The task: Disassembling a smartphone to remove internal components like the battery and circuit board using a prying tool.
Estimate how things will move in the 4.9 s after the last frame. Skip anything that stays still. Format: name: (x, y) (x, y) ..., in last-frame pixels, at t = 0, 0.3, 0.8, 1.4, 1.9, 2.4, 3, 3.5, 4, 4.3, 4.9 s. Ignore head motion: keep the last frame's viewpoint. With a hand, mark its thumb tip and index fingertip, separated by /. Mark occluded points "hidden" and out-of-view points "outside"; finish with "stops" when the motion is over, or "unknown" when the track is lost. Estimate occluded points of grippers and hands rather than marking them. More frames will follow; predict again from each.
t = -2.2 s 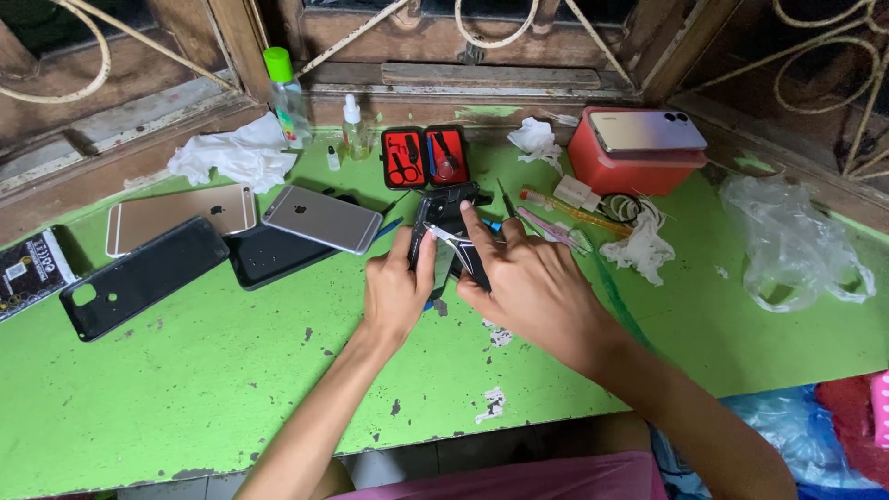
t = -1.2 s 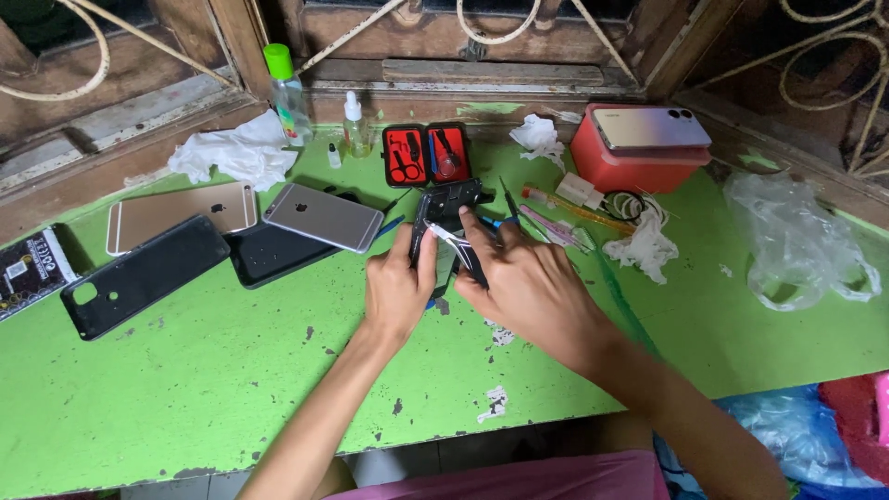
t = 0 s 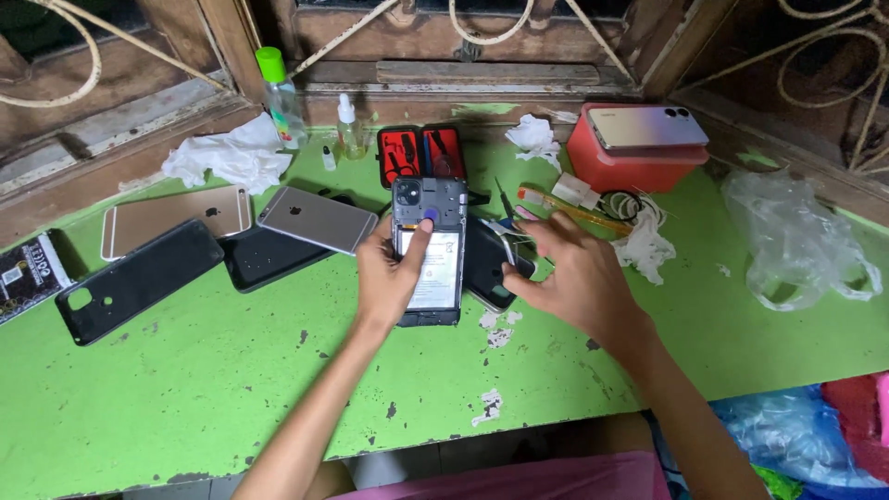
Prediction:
opened smartphone with exposed battery: (429, 250) (428, 252) (418, 246) (393, 236) (405, 246) (409, 247) (411, 249) stops
silver metal nippers: (506, 242) (486, 240) (553, 236) (600, 247) hidden hidden (609, 266) stops
black-handled precision screwdriver: hidden hidden (525, 243) (525, 243) (525, 238) (567, 189) (526, 215) (515, 219) (514, 220) (513, 220) (480, 238)
left hand: (432, 222)/(434, 244) (431, 230)/(436, 236) (422, 228)/(426, 228) (392, 217)/(391, 229) (418, 229)/(415, 236) (414, 228)/(412, 235) (418, 231)/(415, 237) (422, 234)/(419, 237) (425, 237)/(424, 235) stops
right hand: (504, 275)/(520, 234) (495, 270)/(501, 220) (550, 260)/(567, 231) (589, 262)/(605, 235) (521, 254)/(519, 248) (573, 191)/(574, 190) (532, 224)/(539, 213) (521, 229)/(529, 219) (519, 227)/(526, 218) (519, 229)/(525, 218) (477, 241)/(481, 249)

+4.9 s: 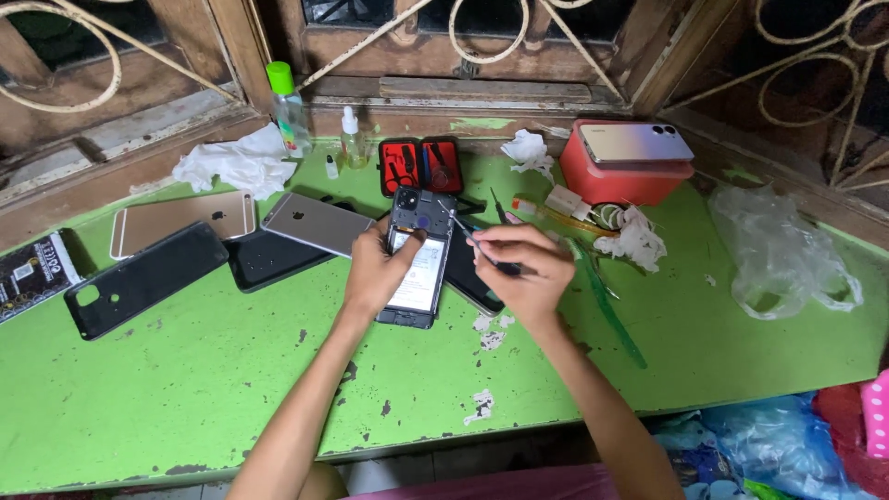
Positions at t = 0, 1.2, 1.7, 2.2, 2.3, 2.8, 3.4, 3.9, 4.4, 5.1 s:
opened smartphone with exposed battery: (415, 257) (416, 258) (416, 254) (421, 254) (425, 255) (431, 256) stops
black-handled precision screwdriver: (475, 242) (460, 260) (465, 241) (458, 245) (458, 245) (460, 245) (458, 246) (456, 248) (457, 252) (456, 259)
left hand: (424, 240)/(424, 238) (425, 242)/(422, 245) (423, 239)/(420, 238) (415, 222)/(429, 248) (419, 225)/(428, 250) (422, 229)/(427, 258) (419, 229)/(423, 257) (423, 231)/(424, 256) (424, 234)/(424, 256) (429, 236)/(434, 255)
right hand: (473, 246)/(477, 253) (471, 261)/(468, 269) (474, 241)/(471, 258) (473, 242)/(468, 254) (472, 244)/(468, 254) (476, 244)/(471, 258) (472, 245)/(471, 263) (472, 245)/(470, 263) (469, 246)/(467, 262) (461, 259)/(460, 260)

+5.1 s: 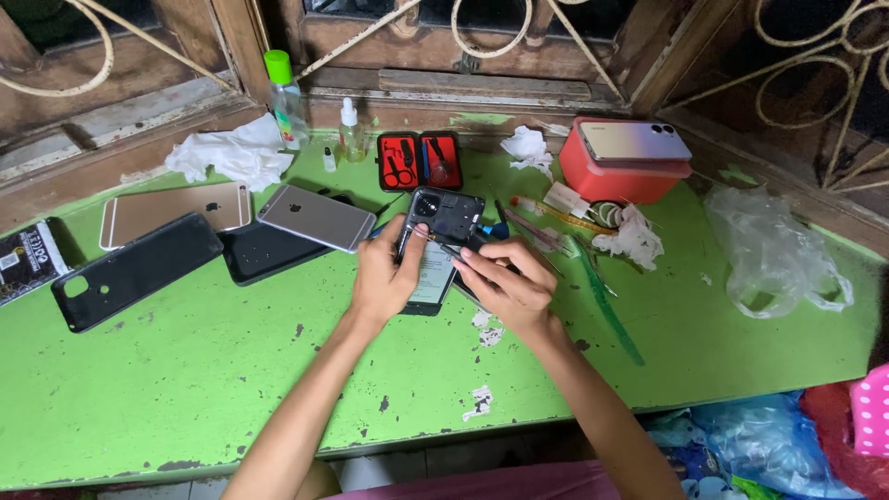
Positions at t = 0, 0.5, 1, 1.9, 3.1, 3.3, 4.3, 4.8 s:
right hand: (462, 254)/(461, 255) (459, 253)/(458, 254) (459, 253)/(456, 254) (460, 258)/(459, 255) (465, 261)/(476, 253) (463, 260)/(476, 255) (460, 266)/(470, 259) (459, 274)/(460, 271)

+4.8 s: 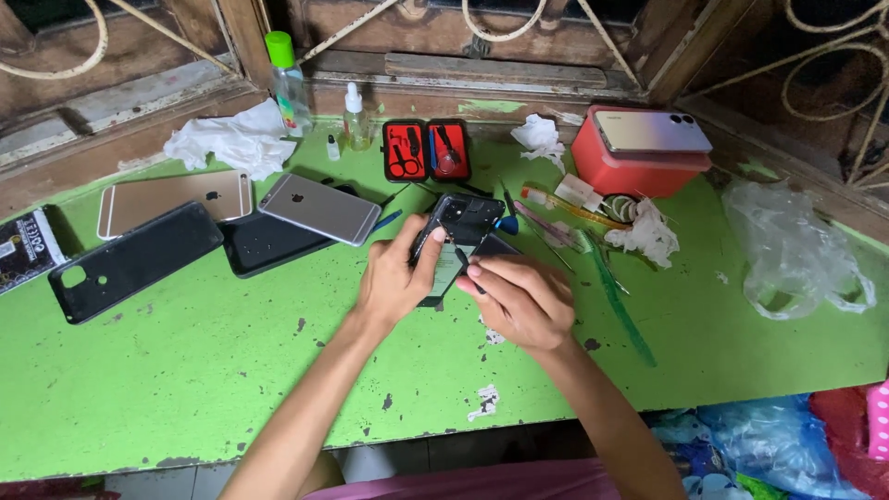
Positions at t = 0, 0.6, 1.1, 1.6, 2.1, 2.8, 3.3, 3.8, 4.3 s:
opened smartphone with exposed battery: (451, 247) (452, 247) (458, 252) (461, 253) (451, 249) (457, 254) (459, 264) (461, 270) (457, 260)
black-handled precision screwdriver: (467, 264) (470, 258) (471, 266) (480, 261) (481, 245) (482, 235) (484, 221) (497, 207) (509, 209)
left hand: (438, 236)/(441, 238) (438, 237)/(440, 240) (447, 245)/(446, 243) (450, 241)/(453, 240) (442, 234)/(446, 235) (450, 241)/(452, 243) (460, 245)/(461, 247) (457, 244)/(463, 251) (450, 238)/(460, 245)
right hand: (468, 272)/(469, 269) (475, 270)/(474, 265) (472, 283)/(473, 275) (482, 272)/(476, 268) (471, 255)/(487, 265) (476, 254)/(472, 258) (485, 237)/(485, 226) (483, 216)/(544, 147) (512, 219)/(532, 197)

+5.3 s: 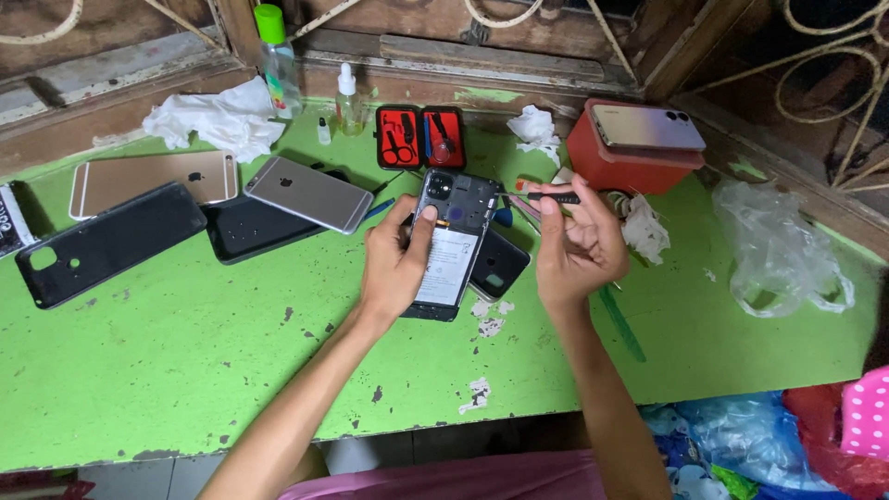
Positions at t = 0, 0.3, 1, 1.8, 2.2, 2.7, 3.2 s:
black-handled precision screwdriver: (547, 196) (549, 197) (490, 228) (482, 235) (481, 235) (583, 193) (554, 205)
left hand: (437, 213)/(452, 224) (438, 214)/(453, 225) (449, 221)/(456, 219) (446, 220)/(452, 223) (446, 224)/(452, 228) (428, 210)/(439, 217) (428, 211)/(439, 209)
right hand: (548, 209)/(576, 184) (553, 208)/(581, 185) (495, 233)/(512, 224) (483, 236)/(494, 229) (480, 236)/(491, 233) (596, 202)/(626, 183) (560, 209)/(580, 198)

